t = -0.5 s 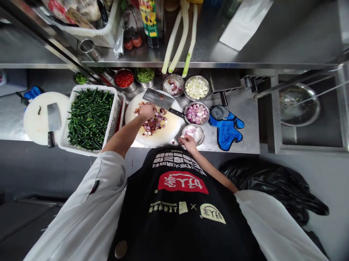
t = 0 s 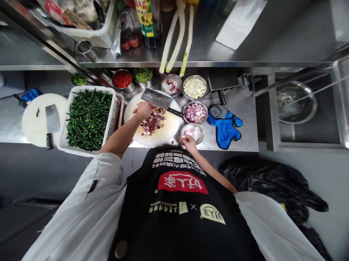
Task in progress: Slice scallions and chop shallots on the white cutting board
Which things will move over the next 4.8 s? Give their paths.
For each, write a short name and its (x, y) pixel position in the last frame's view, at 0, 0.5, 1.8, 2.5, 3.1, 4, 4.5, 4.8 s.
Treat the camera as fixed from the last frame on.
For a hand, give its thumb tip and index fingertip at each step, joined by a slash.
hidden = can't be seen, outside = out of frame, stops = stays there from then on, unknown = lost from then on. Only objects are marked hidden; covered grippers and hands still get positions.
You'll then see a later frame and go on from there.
small shallot: hidden (176, 133) (174, 134) (176, 134) (185, 128) hidden hidden hidden
small shallot: hidden hidden hidden hidden hidden (159, 115) (169, 130) (170, 131)
left hand: (152, 111)/(153, 108) (175, 133)/(173, 132) (174, 136)/(172, 133) (176, 139)/(173, 136) (166, 133)/(164, 133) (161, 134)/(158, 135) (168, 132)/(168, 130) (169, 133)/(170, 131)
right hand: (179, 137)/(182, 139) (175, 133)/(181, 131) (175, 133)/(180, 131) (175, 133)/(177, 133) (180, 127)/(181, 125) (159, 117)/(160, 114) (168, 130)/(174, 127) (170, 131)/(176, 128)

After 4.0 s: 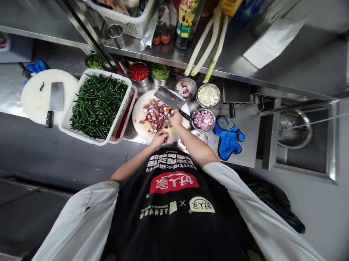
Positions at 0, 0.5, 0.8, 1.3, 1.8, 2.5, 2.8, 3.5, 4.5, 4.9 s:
small shallot: (170, 115) (179, 132) (180, 133) (177, 134) (179, 134) (191, 136) (197, 141) hidden hidden hidden
left hand: (171, 134)/(167, 135) (178, 134)/(177, 132) (179, 134)/(179, 133) (175, 134)/(176, 134) (177, 136)/(178, 134) (175, 133)/(174, 134) (183, 110)/(179, 115) (169, 117)/(168, 116) (183, 135)/(182, 129) (181, 136)/(180, 133)
right hand: (169, 116)/(171, 114) (179, 131)/(184, 130) (180, 133)/(186, 131) (178, 134)/(184, 133) (178, 133)/(183, 133) (186, 137)/(190, 134) (195, 140)/(197, 141) (187, 143)/(188, 144) (183, 129)/(187, 129) (184, 132)/(186, 132)

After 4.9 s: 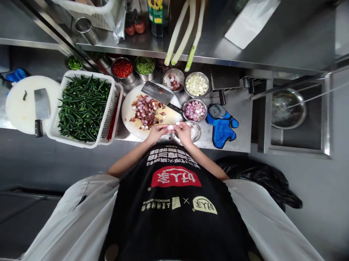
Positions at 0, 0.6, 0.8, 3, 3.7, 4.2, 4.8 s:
small shallot: hidden hidden hidden (152, 96) (173, 129) stops
left hand: (170, 129)/(169, 127) (171, 130)/(170, 127) (169, 129)/(169, 127) (152, 98)/(150, 97) (172, 131)/(170, 129) stops
right hand: (173, 125)/(176, 125) (173, 126)/(177, 125) (172, 127)/(176, 125) (178, 133)/(182, 134) (173, 128)/(179, 126) (174, 128)/(180, 126) (172, 130)/(178, 128)

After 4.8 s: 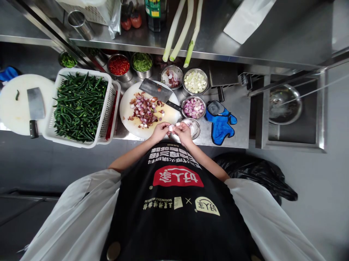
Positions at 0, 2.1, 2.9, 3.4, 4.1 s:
small shallot: hidden (153, 97) (172, 126) stops
left hand: (171, 128)/(171, 127) (154, 95)/(151, 96) (172, 128)/(170, 124) stops

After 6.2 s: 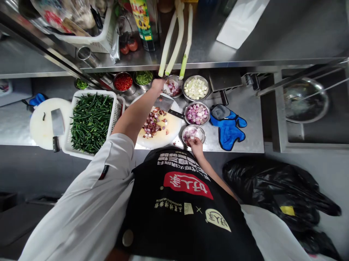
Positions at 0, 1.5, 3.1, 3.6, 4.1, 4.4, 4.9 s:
small shallot: hidden (173, 133) (192, 138) hidden hidden hidden hidden
small shallot: hidden hidden hidden hidden (169, 123) (176, 135) (174, 137)
left hand: (164, 79)/(165, 82) (173, 132)/(170, 133) (173, 121)/(169, 122) (156, 111)/(156, 110) (172, 125)/(170, 124) (177, 138)/(176, 135) (174, 139)/(174, 138)
right hand: (188, 138)/(192, 139) (174, 131)/(178, 128) (187, 136)/(193, 135) (183, 139)/(187, 140) (178, 134)/(184, 131) (176, 134)/(181, 131) (174, 136)/(181, 134)

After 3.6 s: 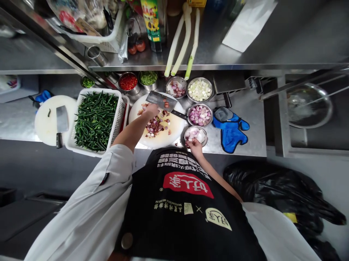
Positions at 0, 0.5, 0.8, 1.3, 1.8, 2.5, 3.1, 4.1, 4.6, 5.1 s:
small shallot: hidden (172, 123) (179, 135) (177, 137) (177, 138) (178, 137) (179, 137) (195, 138) hidden hidden
small shallot: hidden hidden hidden hidden hidden hidden hidden hidden (145, 109) (176, 135)
left hand: (160, 111)/(159, 110) (175, 125)/(173, 124) (180, 138)/(178, 135) (177, 139)/(177, 138) (176, 139)/(177, 138) (176, 139)/(177, 137) (177, 139)/(178, 137) (146, 109)/(142, 107) (147, 111)/(146, 110) (176, 138)/(175, 135)
right hand: (185, 140)/(189, 141) (181, 134)/(186, 131) (179, 134)/(184, 131) (177, 136)/(183, 134) (177, 137)/(183, 135) (178, 137)/(184, 134) (178, 136)/(180, 134) (192, 139)/(196, 138) (183, 139)/(189, 137) (176, 135)/(182, 131)

